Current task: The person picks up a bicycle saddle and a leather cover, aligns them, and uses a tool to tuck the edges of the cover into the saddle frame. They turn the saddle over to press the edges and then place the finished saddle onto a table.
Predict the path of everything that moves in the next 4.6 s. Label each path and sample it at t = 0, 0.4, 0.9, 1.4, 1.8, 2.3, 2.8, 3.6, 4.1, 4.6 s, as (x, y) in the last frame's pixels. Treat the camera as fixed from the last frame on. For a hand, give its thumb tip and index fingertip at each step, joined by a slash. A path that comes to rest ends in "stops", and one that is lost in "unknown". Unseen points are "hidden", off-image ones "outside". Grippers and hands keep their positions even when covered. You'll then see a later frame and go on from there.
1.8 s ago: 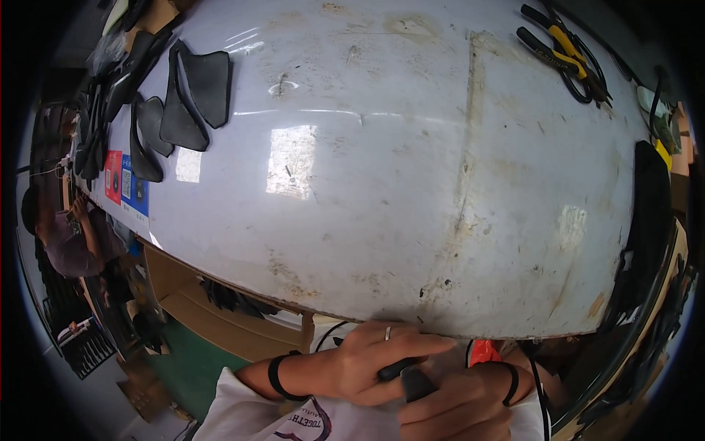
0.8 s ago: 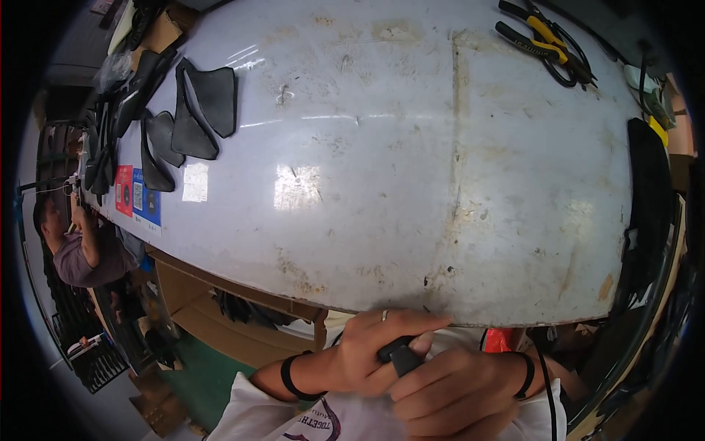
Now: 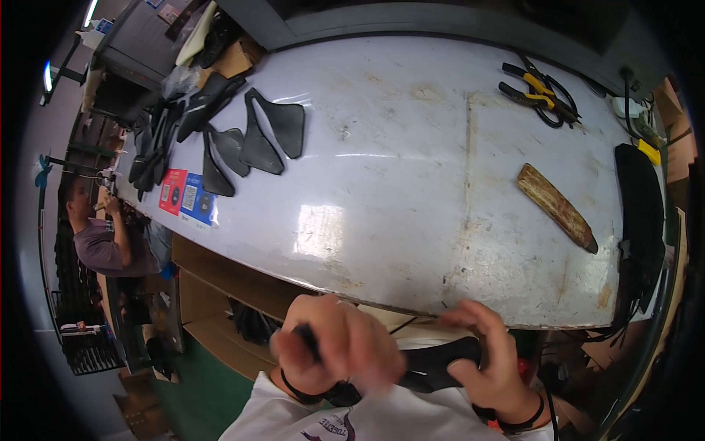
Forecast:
black bicycle saddle with cover: (424, 364) (406, 319) (414, 273) (333, 324) (457, 276) (430, 351) (446, 352) (461, 292) (416, 303) (381, 268)
left hand: (261, 328)/(352, 357) (350, 345)/(343, 275) (468, 317)/(420, 234) (307, 314)/(324, 298) (334, 327)/(360, 293) (415, 328)/(416, 309) (437, 345)/(436, 322) (419, 247)/(436, 249) (351, 226)/(388, 236) (293, 222)/(337, 218)
right hand: (450, 355)/(459, 319) (463, 325)/(473, 313) (462, 316)/(483, 299) (375, 378)/(395, 341) (486, 340)/(478, 298) (459, 330)/(447, 307) (482, 330)/(466, 315) (525, 307)/(496, 298) (415, 383)/(414, 388) (442, 385)/(435, 357)

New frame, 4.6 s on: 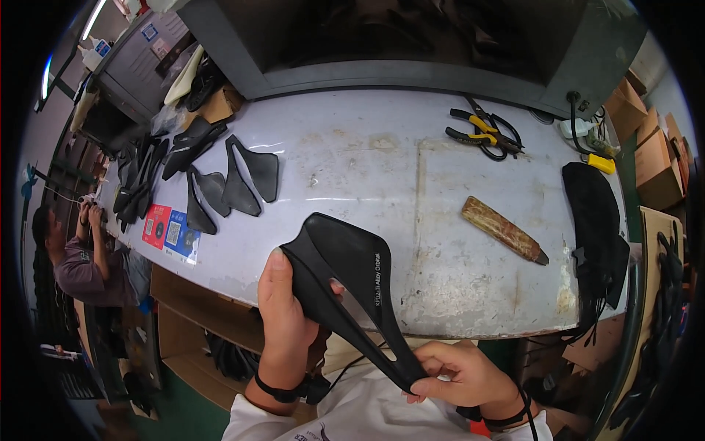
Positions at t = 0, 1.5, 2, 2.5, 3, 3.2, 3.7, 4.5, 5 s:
black leather saddle cover: (205, 197) (205, 197) (217, 192) (270, 215) (464, 227) (448, 228) (394, 43) hidden hidden
black leather saddle cover: hidden hidden hidden hidden hidden hidden (271, 193) (262, 252) (277, 266)
left hand: (274, 252)/(310, 250) (239, 205)/(226, 196) (239, 217)/(232, 204) (206, 266)/(209, 248) (327, 87)/(328, 73) (325, 55)/(327, 44) (248, 169)/(271, 164) (270, 263)/(289, 279) (278, 259)/(298, 276)
right hand: (411, 389)/(402, 365) (580, 282)/(583, 271) (516, 281)/(510, 277) (416, 261)/(411, 239) (514, 234)/(561, 195) (523, 225)/(526, 209) (466, 44)/(453, 46) (447, 28)/(454, 17) (476, 15)/(469, 11)

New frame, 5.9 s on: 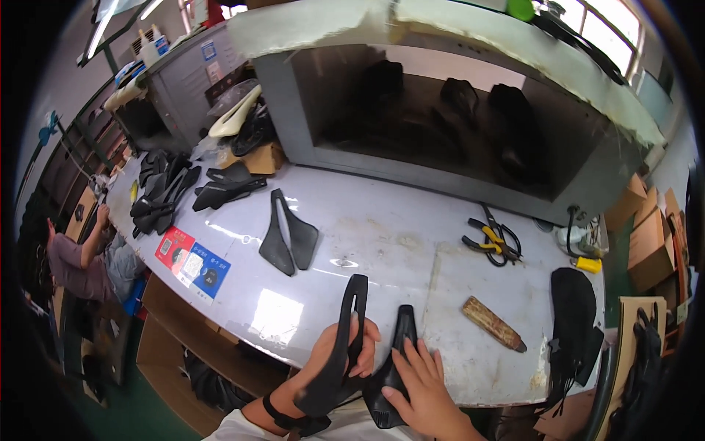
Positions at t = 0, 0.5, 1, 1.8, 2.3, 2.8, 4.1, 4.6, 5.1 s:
black leather saddle cover: (345, 353) (431, 361) (424, 373) (404, 370) (405, 351) (405, 358) (422, 371) stops
glossy black bicycle saddle frame: (395, 369) (399, 380) (399, 380) (399, 380) (404, 372) (403, 379) (403, 391) (406, 387) (408, 387)
left hand: (355, 324)/(379, 328) (422, 364)/(428, 319) (412, 387)/(416, 338) (387, 377)/(392, 343) (390, 346)/(399, 315) (395, 358)/(403, 323) (404, 353)/(410, 311) (408, 343)/(415, 308) (407, 344)/(414, 308)
right hand: (394, 388)/(404, 352) (438, 380)/(455, 337) (431, 382)/(445, 349) (421, 382)/(419, 352) (426, 348)/(422, 320) (425, 363)/(422, 331) (424, 412)/(425, 374) outside/(424, 433) (415, 438)/(430, 390)

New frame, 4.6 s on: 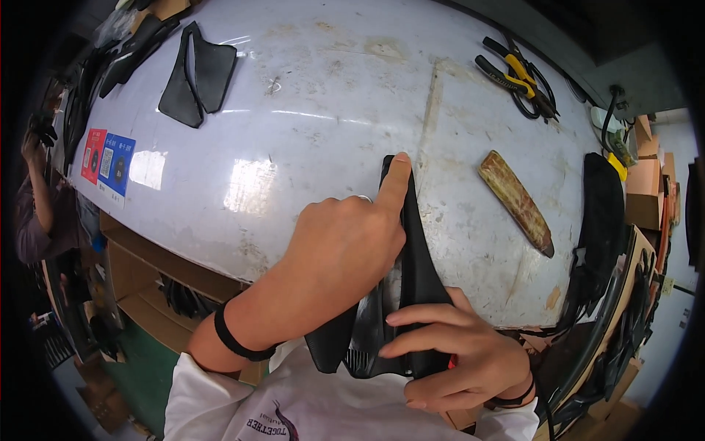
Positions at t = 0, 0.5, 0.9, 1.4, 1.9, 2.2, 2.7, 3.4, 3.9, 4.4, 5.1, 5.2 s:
black leather saddle cover: (410, 281) (407, 278) (387, 298) (385, 272) (377, 269) (379, 267) (376, 271) (359, 356) (385, 383) (421, 366) (384, 356) (383, 356)
glossy black bicycle saddle frame: (384, 298) (387, 294) (388, 299) (386, 277) (375, 279) (376, 279) (376, 278) (362, 355) (386, 381) (422, 366) (385, 348) (384, 348)
left hand: (386, 223)/(396, 160) (384, 224)/(396, 160) (334, 327)/(381, 259) (354, 412)/(365, 394) (361, 368)/(350, 284) (364, 366)/(356, 286) (353, 344)/(346, 279) (349, 352)/(346, 356) (380, 392)/(366, 385) (362, 392)/(393, 351) (382, 355)/(391, 268) (387, 362)/(398, 272)
right hand: (419, 404)/(412, 389) (398, 377)/(422, 307) (400, 368)/(416, 307) (395, 360)/(412, 298) (393, 364)/(407, 298) (394, 363)/(407, 300) (386, 360)/(407, 302) (410, 421)/(399, 369) (402, 364)/(399, 357) (444, 380)/(432, 366) (430, 329)/(429, 265) (424, 331)/(422, 278)

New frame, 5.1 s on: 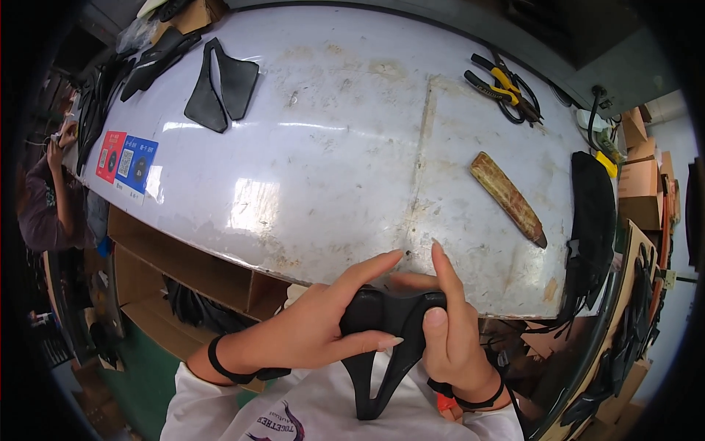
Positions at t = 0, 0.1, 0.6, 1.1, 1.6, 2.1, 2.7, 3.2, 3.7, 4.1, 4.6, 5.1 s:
tucking tool with brown taped handle: (509, 198) (509, 198) (509, 198) (548, 253) (423, 307) (435, 310) (433, 308) (451, 314) (536, 305) (430, 319) (434, 320) (441, 323)
black leather saddle cover: (391, 333) (390, 332) (394, 338) (396, 339) (387, 346) (391, 340) (395, 333) (396, 335) (406, 321) (395, 316) stops
glossy black bicycle saddle frame: (391, 333) (390, 332) (394, 338) (396, 339) (387, 346) (391, 340) (395, 333) (396, 335) (406, 321) (395, 316) stops
left hand: (389, 333)/(395, 252) (394, 339)/(401, 253) (419, 329)/(410, 284) (428, 315)/(431, 297) (417, 313)/(435, 294) (419, 313)/(432, 296) (410, 313)/(433, 294) (413, 313)/(430, 294) (412, 313)/(427, 297) (399, 312)/(411, 297) (398, 313)/(410, 296) (401, 319)/(410, 302)
right hand: (431, 305)/(428, 250) (426, 307)/(422, 262) (438, 290)/(427, 281) (508, 253)/(526, 244) (399, 390)/(419, 380) (413, 410)/(441, 385) (426, 407)/(442, 385) (455, 405)/(462, 378) (509, 338)/(484, 345) (450, 409)/(454, 384) (456, 407)/(460, 384) (471, 403)/(471, 384)

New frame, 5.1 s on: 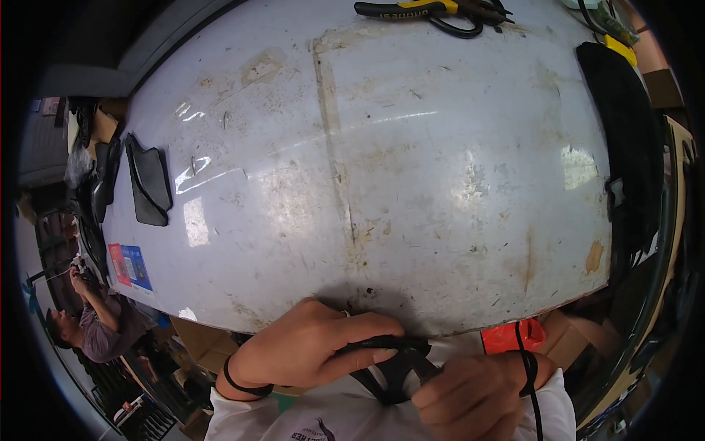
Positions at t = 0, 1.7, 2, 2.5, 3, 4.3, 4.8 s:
tucking tool with brown taped handle: (424, 369) outside outside (386, 436) outside (352, 423) (350, 412)
black leather saddle cover: (383, 358) (373, 379) (381, 381) (389, 374) (396, 369) (336, 349) (336, 350)
glossy black bicycle saddle frame: (383, 358) (373, 379) (381, 381) (389, 374) (396, 369) (336, 349) (336, 350)
left hand: (386, 360)/(397, 335) (377, 405)/(369, 382) (375, 407)/(372, 386) (368, 404)/(363, 385) (361, 409)/(355, 385) (320, 405)/(335, 358) (318, 402)/(331, 351)
right hand: outside/(460, 437) outside outside outside unknown

